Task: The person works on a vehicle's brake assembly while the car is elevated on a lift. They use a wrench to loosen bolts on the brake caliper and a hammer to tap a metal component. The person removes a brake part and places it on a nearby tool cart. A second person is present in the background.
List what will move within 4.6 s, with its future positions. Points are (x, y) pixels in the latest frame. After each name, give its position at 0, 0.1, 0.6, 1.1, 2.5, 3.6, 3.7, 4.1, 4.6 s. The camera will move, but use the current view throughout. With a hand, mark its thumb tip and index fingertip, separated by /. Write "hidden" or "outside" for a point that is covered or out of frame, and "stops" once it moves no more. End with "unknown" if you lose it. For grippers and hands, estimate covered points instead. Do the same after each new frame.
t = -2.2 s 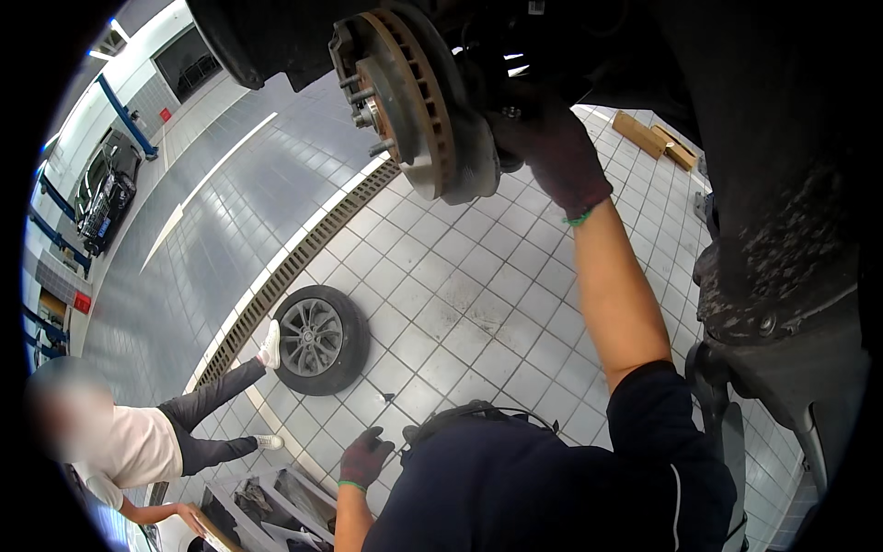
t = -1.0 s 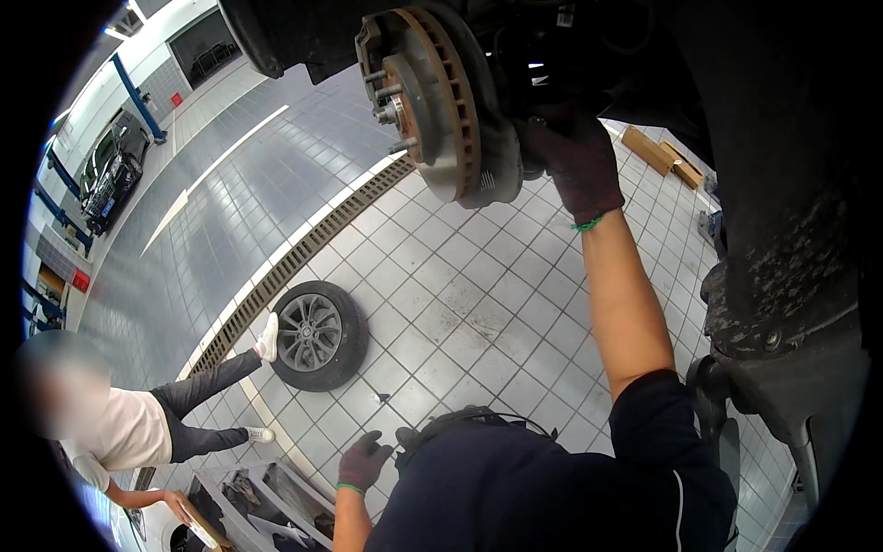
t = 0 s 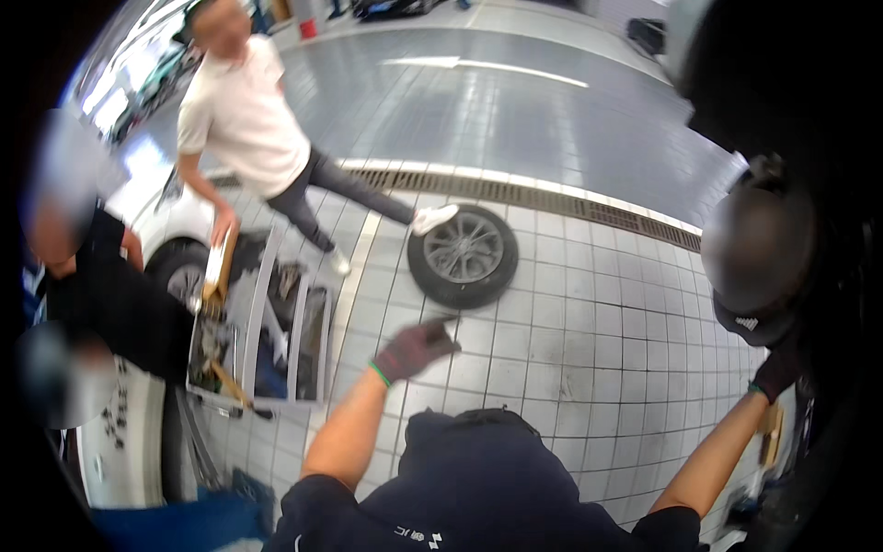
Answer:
shorter silver combination wrench: hidden hidden (214, 362) (214, 362) (253, 369) (249, 366) (245, 355) (278, 319) (465, 387)
left hand: (453, 350)/(455, 323) (352, 334)/(362, 296) (138, 545)/(127, 536) (130, 439)/(147, 445) (248, 378)/(250, 378) (243, 380)/(242, 380) (242, 369)/(239, 367) (270, 313)/(273, 310) (405, 344)/(417, 353)
right hand: (794, 323)/(804, 315) (802, 320)/(816, 312) (769, 290)/(778, 286) (601, 382)/(601, 391) (398, 335)/(410, 332) (404, 374)/(416, 373) (393, 374)/(409, 370) (271, 346)/(270, 306) (479, 402)/(467, 389)

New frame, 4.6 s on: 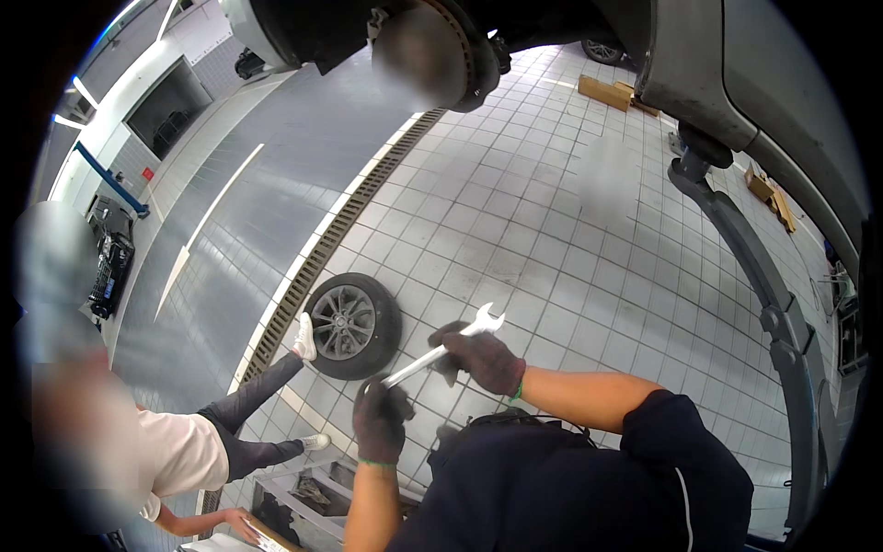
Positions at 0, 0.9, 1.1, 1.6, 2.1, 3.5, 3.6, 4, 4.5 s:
shorter silver combination wrench: (440, 352) (558, 54) (539, 48) (541, 52) (554, 70) (539, 44) (541, 45) (539, 45) hidden
left hand: (375, 383)/(389, 379) (388, 369)/(387, 370) (412, 419)/(412, 422) (445, 444)/(441, 448) (424, 451)/(423, 454) (423, 464)/(418, 460) (419, 434)/(414, 433) (423, 449)/(420, 449) (433, 461)/(429, 461)
right hand: (448, 338)/(435, 345) (570, 41)/(568, 53) (549, 32)/(549, 43) (533, 37)/(526, 38) (540, 62)/(539, 70) (559, 22)/(559, 41) (561, 26)/(561, 45) (555, 28)/(558, 48) (573, 25)/(571, 29)

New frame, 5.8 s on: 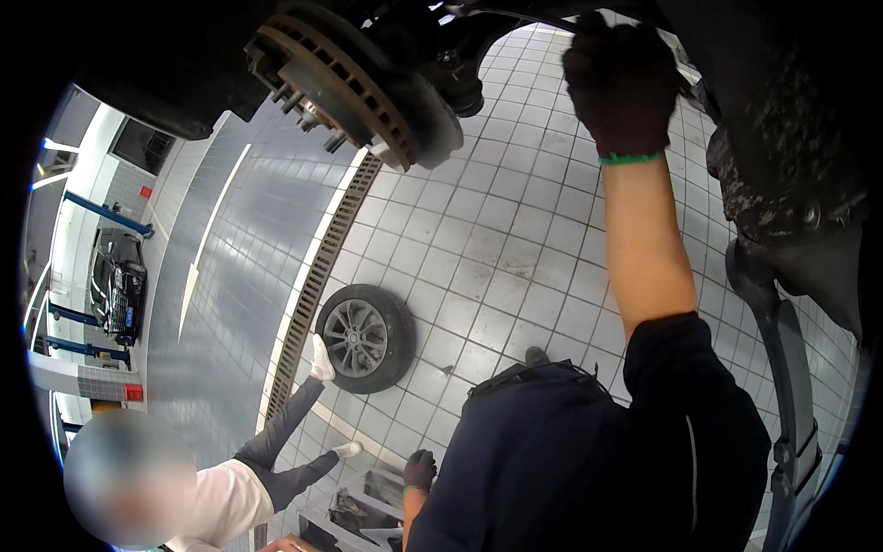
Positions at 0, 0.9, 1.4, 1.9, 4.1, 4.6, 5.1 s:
shorter silver combination wrench: (579, 30) (527, 26) (534, 25) (548, 21) (561, 20) (579, 81) (588, 125)
left hand: (428, 453)/(431, 451) (432, 470)/(432, 466) (443, 502)/(440, 499) (456, 518)/(454, 515) (424, 443)/(421, 440) (439, 476)/(435, 469) (434, 457)/(433, 454)
right hand: (644, 34)/(636, 50) outside/(558, 8) outside (572, 5)/(569, 11) (685, 67)/(692, 86) (604, 258)/(612, 265) (605, 99)/(613, 107)

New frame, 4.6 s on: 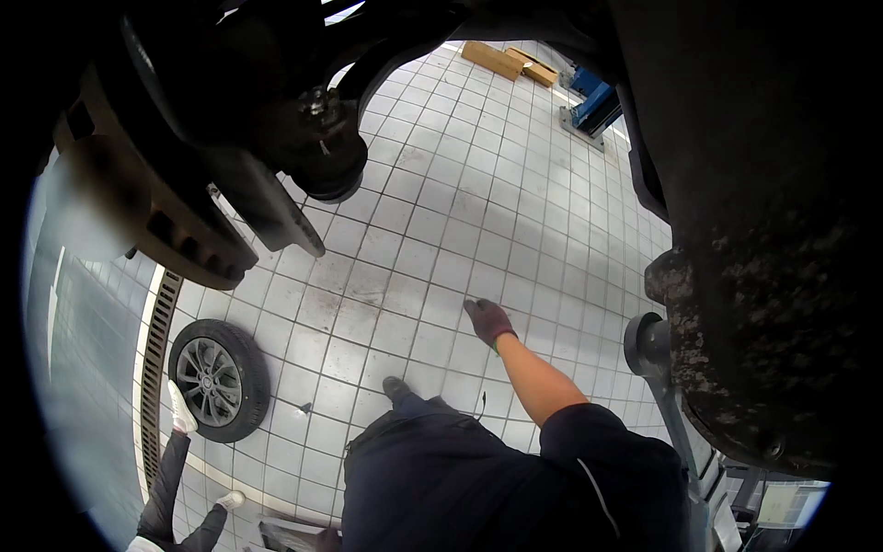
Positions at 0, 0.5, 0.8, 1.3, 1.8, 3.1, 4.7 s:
shorter silver combination wrench: (479, 124) (470, 170) (438, 29) (459, 31) (473, 62) (525, 117) (509, 180)
left hand: (334, 525)/(328, 519) (324, 512)/(322, 508) (344, 519)/(338, 514) (347, 544)/(347, 543) (328, 539)/(328, 537) unknown
right hand: (467, 299)/(474, 303) (499, 141)/(506, 151) (584, 16)/(582, 6) (547, 2)/outside (567, 87)/(575, 93) (635, 179)/(631, 153) (613, 269)/(601, 307)

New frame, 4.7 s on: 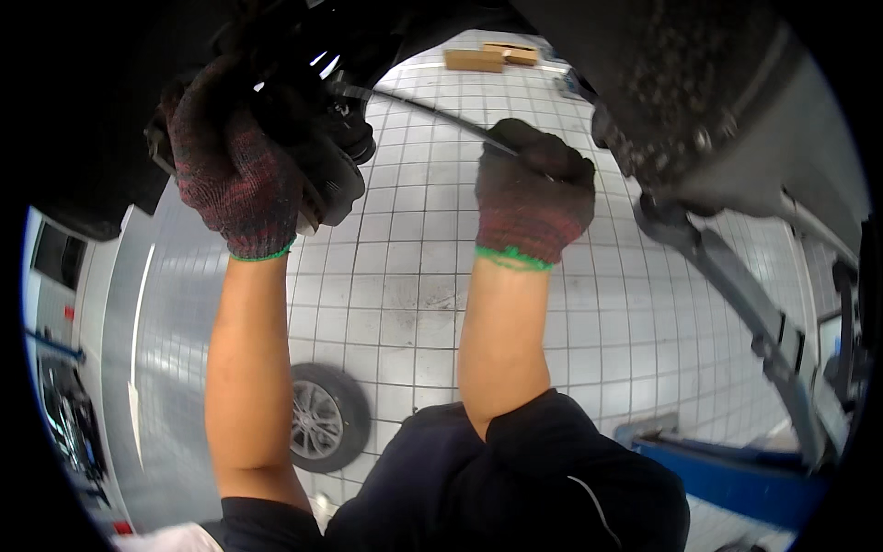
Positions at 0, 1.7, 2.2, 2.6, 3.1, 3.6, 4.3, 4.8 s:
shorter silver combination wrench: (461, 123) (394, 440) outside outside outside outside outside outside
left hand: (238, 104)/(226, 72) (407, 444)/(402, 442) outside outside outside outside outside outside
right hand: (564, 149)/(563, 174) (385, 378)/(383, 376) (439, 379)/(446, 375) (365, 484)/(368, 473) (408, 477)/(416, 464) (436, 472)/(439, 458) (447, 478)/(452, 466) outside

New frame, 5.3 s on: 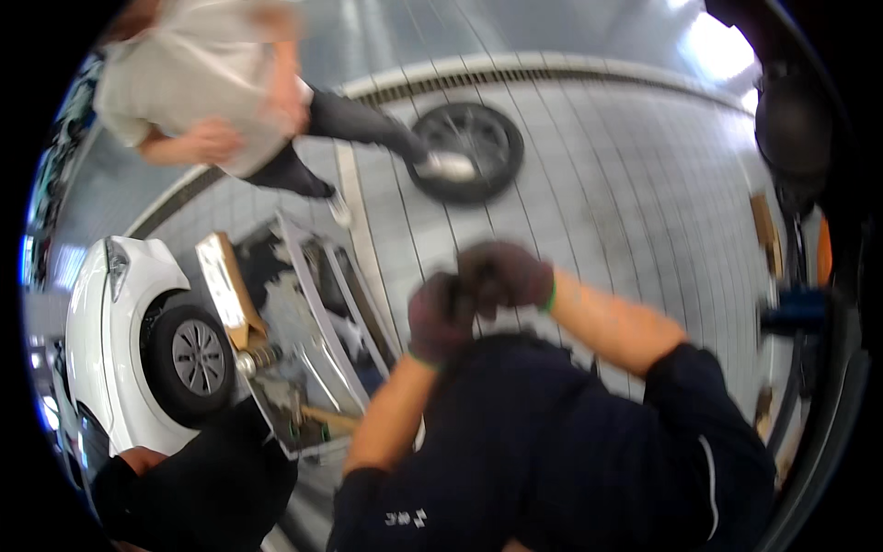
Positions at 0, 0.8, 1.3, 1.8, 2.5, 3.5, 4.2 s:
left hand: (469, 288)/(462, 283) (713, 283)/(719, 271) (762, 238)/(763, 234) (784, 181)/(786, 176) (796, 147)/(810, 126) (801, 153)/(813, 128) (801, 155)/(811, 129)
right hand: (466, 256)/(470, 281) (729, 283)/(723, 278) (772, 245)/(767, 243) (826, 206)/(824, 208) (819, 205)/(824, 204) (819, 204)/(820, 207) (809, 205)/(813, 199)

